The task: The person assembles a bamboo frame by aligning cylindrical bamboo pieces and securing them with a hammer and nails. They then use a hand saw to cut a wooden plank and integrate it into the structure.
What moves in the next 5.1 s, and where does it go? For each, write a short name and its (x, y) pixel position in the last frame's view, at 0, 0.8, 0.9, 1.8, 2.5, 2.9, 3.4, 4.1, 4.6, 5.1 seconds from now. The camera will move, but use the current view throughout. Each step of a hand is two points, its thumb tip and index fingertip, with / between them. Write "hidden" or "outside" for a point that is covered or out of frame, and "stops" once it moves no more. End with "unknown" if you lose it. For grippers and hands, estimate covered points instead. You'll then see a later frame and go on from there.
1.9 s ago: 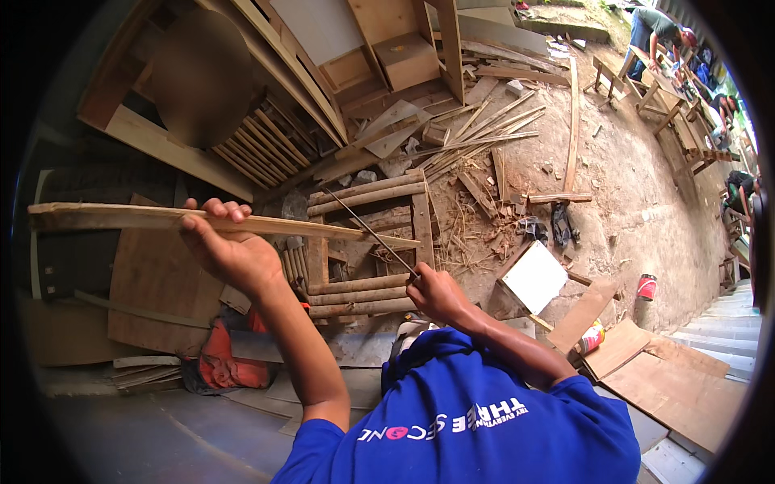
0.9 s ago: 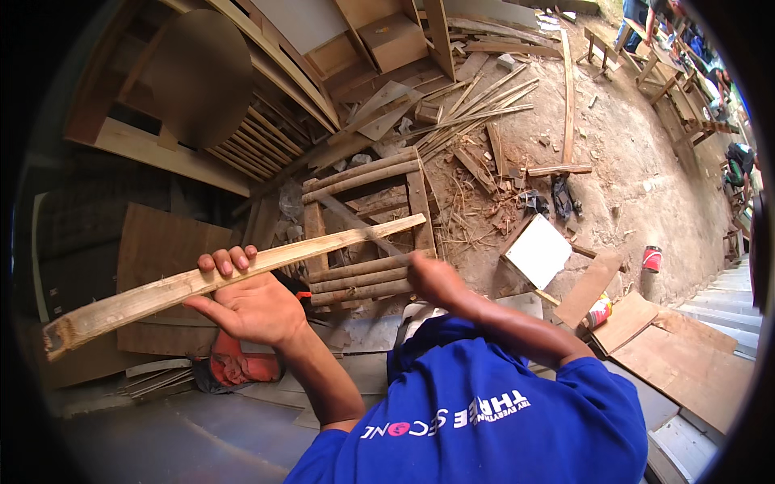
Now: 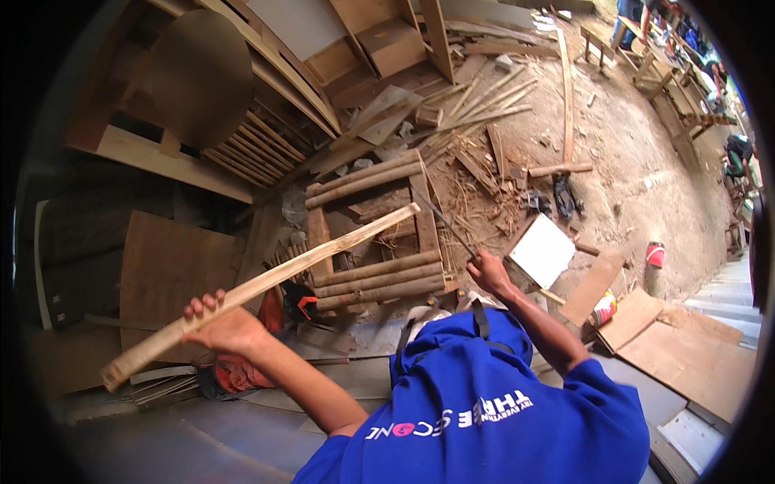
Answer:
long split bamboo strip: (269, 280) (406, 173) (412, 126) (212, 161) (171, 235) (185, 267) (196, 286) (214, 288) (234, 276) (251, 263)
machete: (451, 229) (517, 127) (523, 92) (400, 171) (299, 208) (232, 233) (315, 225) (374, 229) (410, 223) (415, 226)
left hand: (179, 340)/(192, 311) (317, 244)/(351, 249) (273, 227)/(313, 239) (119, 149)/(171, 88) (72, 248)/(109, 220) (101, 294)/(135, 265) (113, 325)/(142, 293) (118, 337)/(144, 307) (116, 336)/(142, 311) (127, 321)/(160, 287)
right hand: (468, 264)/(475, 260) (505, 106)/(501, 108) (498, 66)/(493, 68) (397, 225)/(401, 230) (331, 297)/(336, 279) (298, 311)/(303, 292) (349, 287)/(358, 277) (393, 282)/(403, 275) (426, 269)/(437, 263) (443, 258)/(453, 252)

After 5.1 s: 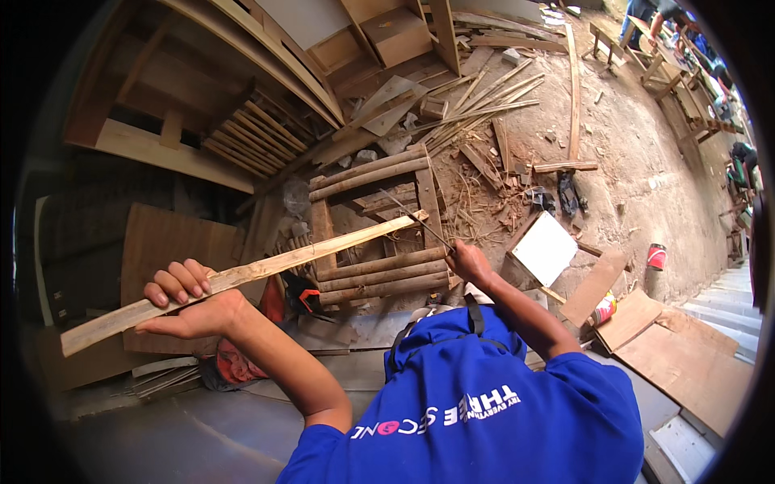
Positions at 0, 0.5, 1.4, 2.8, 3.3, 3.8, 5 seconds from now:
long split bamboo strip: (257, 270) (266, 268) (251, 265) (393, 200) (436, 233) (437, 245) (422, 257)
machete: (420, 223) (402, 225) (438, 220) (381, 192) (431, 171) (470, 140) (409, 239)
left hand: (132, 333)/(164, 297) (129, 332)/(166, 299) (153, 308)/(177, 278) (388, 221)/(403, 216) (427, 250)/(441, 249) (415, 281)/(430, 269) (390, 290)/(399, 301)
right hand: (448, 255)/(457, 250) (439, 253)/(445, 245) (459, 241)/(467, 235) (431, 221)/(448, 216) (479, 192)/(490, 197) (510, 170)/(520, 174) (464, 258)/(474, 262)

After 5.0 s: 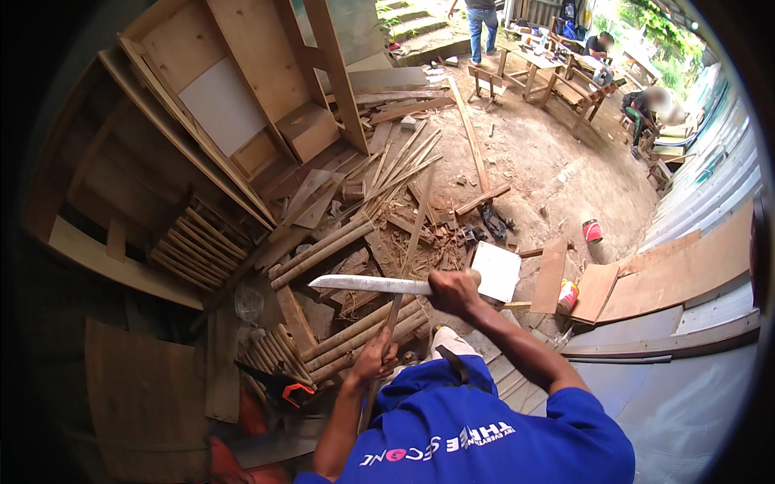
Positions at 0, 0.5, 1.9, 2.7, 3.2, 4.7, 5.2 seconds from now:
long split bamboo strip: (401, 290) (392, 292) (374, 312) (252, 302) (260, 270) (344, 306) (367, 276)
machete: (381, 284) (381, 266) (379, 259) (457, 225) (428, 253) (467, 209) (497, 216)
left hand: (383, 329)/(394, 338) (379, 332)/(391, 342) (371, 347)/(386, 358) (248, 297)/(272, 284) (241, 243)/(249, 234) (348, 301)/(347, 304) (370, 275)/(373, 279)
right hand: (434, 283)/(444, 282) (433, 269)/(440, 269) (427, 273)/(434, 274) (456, 248)/(463, 259) (434, 297)/(442, 301) (460, 236)/(463, 245) (481, 229)/(479, 235)

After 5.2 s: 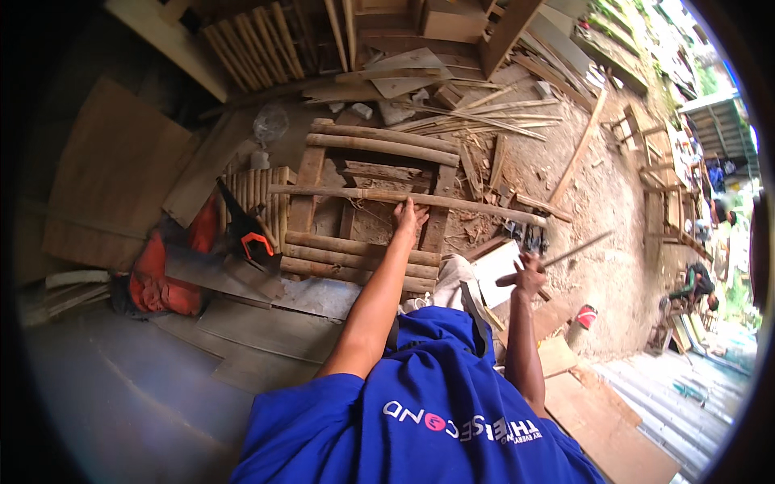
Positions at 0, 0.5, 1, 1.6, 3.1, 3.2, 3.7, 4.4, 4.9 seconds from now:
long split bamboo strip: (409, 198) (416, 202) (431, 182) (436, 184) (433, 176) (433, 170) (442, 167) stops
machete: (558, 259) (510, 224) (541, 195) (535, 201) (515, 218) (513, 237) (356, 252) (336, 247) (317, 247)
left hand: (412, 197)/(409, 201) (346, 188)/(347, 191) (380, 170)/(377, 175) (365, 166)/(364, 170) (373, 161)/(374, 173) (375, 165)/(378, 174) (302, 269)/(309, 270) (277, 301)/(286, 296) (246, 282)/(253, 286)
right hand: (537, 255)/(530, 255) (495, 210)/(494, 219) (515, 193)/(515, 199) (506, 197)/(508, 201) (489, 226)/(484, 231) (484, 259)/(482, 266) (392, 285)/(401, 277) (371, 276)/(372, 248) (269, 275)/(268, 261)

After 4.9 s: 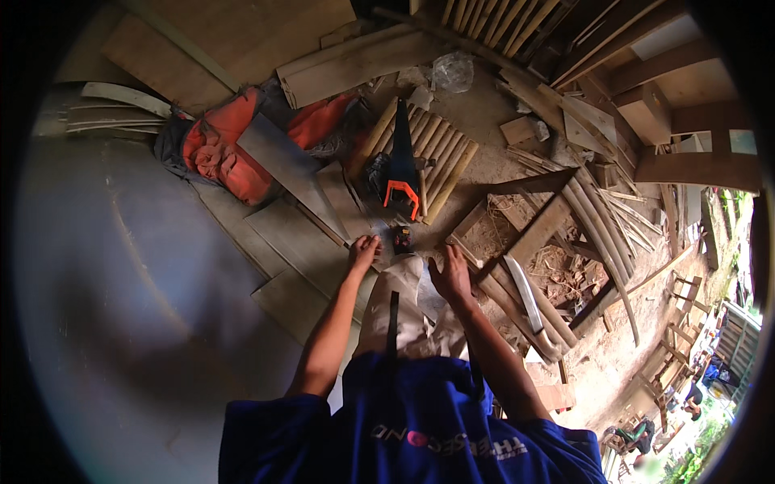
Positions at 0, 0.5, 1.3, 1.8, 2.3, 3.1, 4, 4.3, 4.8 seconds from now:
hand saw with orange handle: (402, 167) (402, 167) (583, 326) (627, 361) (637, 351) (645, 321) (637, 346) (645, 315) (647, 311)
left hand: (377, 235)/(379, 241) (361, 227)/(361, 228) (450, 155)/(449, 156) (622, 260)/(621, 242) (615, 253)/(613, 237) (614, 256)/(612, 244) stops
right hand: (433, 261)/(440, 246) (404, 218)/(407, 208) (528, 350)/(531, 351) (584, 368)/(580, 368) (592, 364)/(589, 366) (606, 333)/(600, 337) (589, 365)/(588, 364) (606, 328)/(604, 329) (613, 320)/(607, 324)

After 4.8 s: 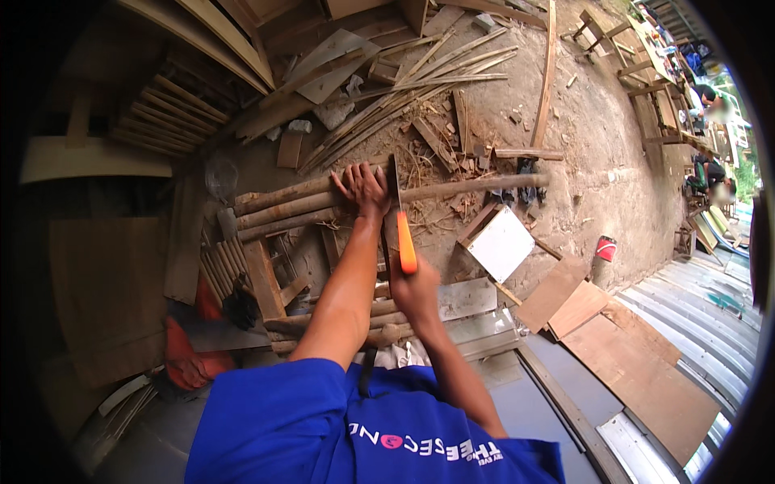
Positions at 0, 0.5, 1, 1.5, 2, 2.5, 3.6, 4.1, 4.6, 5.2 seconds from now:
hand saw with orange handle: (401, 215) (403, 213) (406, 210) (403, 202) (400, 203) (397, 196) (404, 214) (401, 213) (396, 213) (395, 214)
right hand: (395, 262)/(402, 268) (395, 263)/(401, 267) (403, 256)/(408, 260) (398, 244)/(405, 250) (396, 241)/(403, 246) (391, 233)/(398, 237) (399, 264)/(407, 268) (399, 261)/(404, 259) (386, 265)/(392, 264) (387, 271)/(393, 269)

